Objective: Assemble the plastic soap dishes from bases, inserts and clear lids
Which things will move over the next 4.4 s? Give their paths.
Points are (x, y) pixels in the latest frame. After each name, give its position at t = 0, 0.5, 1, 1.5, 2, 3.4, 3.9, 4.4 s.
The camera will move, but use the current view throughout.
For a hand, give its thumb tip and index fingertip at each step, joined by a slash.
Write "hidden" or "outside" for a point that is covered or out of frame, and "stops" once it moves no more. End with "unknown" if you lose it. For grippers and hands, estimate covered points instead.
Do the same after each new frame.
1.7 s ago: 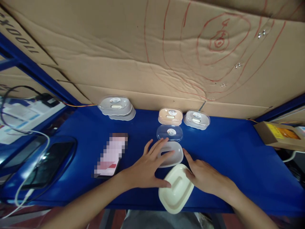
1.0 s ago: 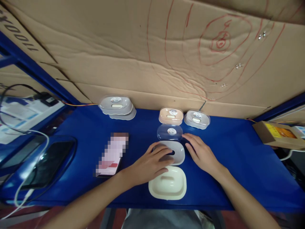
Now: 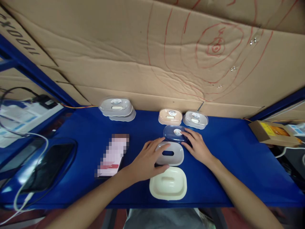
taupe-grey slotted insert: (169, 154) (165, 145) (167, 149) (167, 154) (170, 152) (171, 154) (170, 153) (171, 151)
clear lid with sticker: (176, 134) (174, 133) (168, 146) (168, 150) (170, 148) (171, 150) (170, 149) (171, 147)
left hand: (165, 164)/(170, 146) (166, 155)/(158, 131) (169, 165)/(156, 129) (169, 172)/(167, 140) (167, 171)/(166, 140) (167, 170)/(165, 138) (167, 167)/(165, 140) (167, 165)/(163, 137)
right hand: (183, 142)/(180, 133) (186, 143)/(181, 133) (181, 157)/(175, 142) (180, 158)/(172, 148) (178, 166)/(176, 145) (176, 172)/(175, 145) (176, 167)/(178, 144) (177, 167)/(181, 142)

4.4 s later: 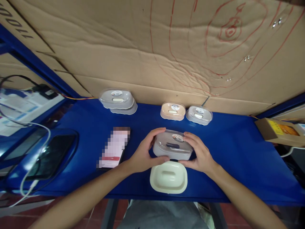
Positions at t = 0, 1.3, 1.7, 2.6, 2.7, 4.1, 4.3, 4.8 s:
cream soap dish base: (169, 177) (176, 154) (173, 151) (171, 151) (171, 151) hidden hidden (148, 119)
taupe-grey slotted insert: (173, 147) (177, 152) (174, 149) (173, 151) (172, 151) (147, 119) stops
clear lid with sticker: (173, 142) (178, 148) (174, 148) (173, 149) (173, 149) (147, 117) stops
cream soap dish base: (173, 112) (173, 112) (173, 112) (173, 112) (173, 112) (173, 112) (176, 112) (176, 129)
peach slotted insert: (173, 113) (173, 113) (173, 113) (173, 113) (173, 113) (173, 113) (176, 112) (180, 148)
clear lid with sticker: (173, 109) (173, 109) (173, 109) (173, 109) (173, 109) (173, 109) (176, 109) (180, 144)
left hand: (169, 160)/(165, 132) (170, 167)/(167, 140) (167, 164)/(169, 139) (164, 162)/(170, 135) (165, 163)/(170, 135) (158, 125)/(164, 106) (167, 119)/(174, 107) (168, 158)/(179, 140)
right hand: (178, 163)/(184, 138) (187, 162)/(190, 136) (178, 164)/(175, 142) (179, 165)/(174, 143) (179, 163)/(173, 143) (180, 149)/(177, 135) (185, 143)/(179, 133) (181, 161)/(177, 137)

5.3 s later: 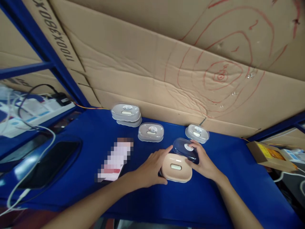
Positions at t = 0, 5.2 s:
cream soap dish base: (176, 167) (169, 168)
peach slotted insert: (176, 168) (169, 167)
clear lid with sticker: (185, 150) (195, 142)
right hand: (187, 161)/(188, 147) (168, 179)/(164, 160)

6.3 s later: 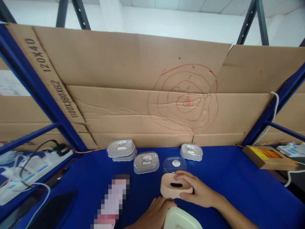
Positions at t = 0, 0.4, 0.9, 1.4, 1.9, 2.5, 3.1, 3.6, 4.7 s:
cream soap dish base: (182, 220) (177, 213) (178, 206) (164, 189) (169, 186) (171, 192) (172, 191) (168, 181) (165, 180)
peach slotted insert: (176, 186) (178, 176) (179, 174) (175, 177) (169, 185) (172, 192) (172, 192) (168, 182) (166, 182)
clear lid with sticker: (175, 165) (175, 165) (175, 165) (175, 165) (175, 165) (172, 157) (179, 165) (170, 177) (166, 177)
left hand: outside/(176, 207) outside/(169, 198) outside/(171, 191) (165, 209)/(162, 175) (167, 219)/(165, 176) (165, 227)/(168, 182) (167, 225)/(167, 179) (168, 208)/(160, 168) (166, 205)/(160, 171)
right hand: (182, 195)/(175, 180) (181, 192)/(175, 175) (179, 189)/(176, 171) (179, 194)/(176, 174) (175, 209)/(170, 184) (181, 175)/(177, 163) (181, 175)/(181, 161) (179, 190)/(178, 171) (184, 203)/(175, 178)

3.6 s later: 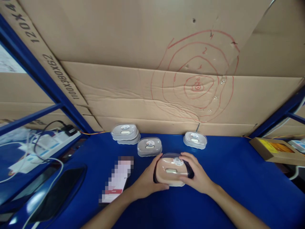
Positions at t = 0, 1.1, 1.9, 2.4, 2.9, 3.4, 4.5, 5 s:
taupe-grey slotted insert: (150, 148) (150, 148) (148, 143) (149, 140) stops
clear lid with sticker: (150, 144) (150, 144) (148, 140) stops
cream soap dish base: (171, 171) (169, 171) (174, 144) (170, 139) stops
peach slotted insert: (171, 172) (169, 172) (174, 145) (170, 139) stops
clear lid with sticker: (173, 165) (169, 166) (174, 141) (170, 136) stops
cream soap dish base: (194, 141) (194, 141) hidden hidden (196, 154) (175, 184) (177, 184) (177, 179)
blue-grey slotted insert: (195, 141) (195, 141) (195, 141) (197, 139) (196, 154) (175, 185) (177, 185) (177, 179)
clear lid with sticker: (195, 138) (195, 138) (195, 138) (197, 137) (196, 151) (183, 165) (178, 153) (178, 153)
left hand: (169, 190)/(163, 154) (167, 187)/(163, 156) (155, 161)/(154, 147) (156, 162)/(157, 148) (171, 184)/(171, 160) (166, 209)/(170, 165) (166, 206)/(172, 171) (171, 199)/(166, 160)
right hand: (180, 175)/(180, 158) (184, 186)/(177, 164) (182, 155)/(174, 143) (184, 149)/(180, 136) (198, 164)/(197, 148) (189, 181)/(185, 163) (186, 187)/(180, 163) (184, 197)/(175, 175)

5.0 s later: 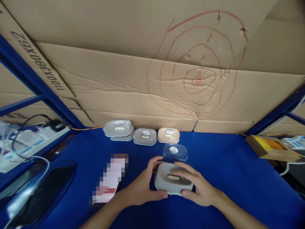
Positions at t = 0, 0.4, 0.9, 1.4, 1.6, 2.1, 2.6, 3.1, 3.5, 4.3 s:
cream soap dish base: (173, 179) (172, 199) (161, 207) (165, 210) (166, 211) (167, 205) (170, 190) (169, 186) (167, 179) (165, 177)
blue-grey slotted insert: (173, 179) (181, 167) (175, 172) (173, 173) (173, 173) (175, 172) (171, 191) (170, 187) (168, 180) (166, 179)
left hand: (167, 199)/(162, 158) (163, 216)/(165, 161) outside/(161, 197) outside/(165, 203) outside/(174, 187) outside/(174, 176) (159, 211)/(175, 177) (162, 209)/(172, 173) (161, 199)/(168, 166) (159, 198)/(167, 163)
right hand: (181, 197)/(172, 174) (188, 178)/(180, 163) (178, 188)/(174, 170) (177, 192)/(171, 167) (179, 190)/(174, 164) (181, 186)/(176, 166) (180, 219)/(168, 181) (178, 206)/(170, 181) (178, 194)/(170, 177) (184, 168)/(183, 153)

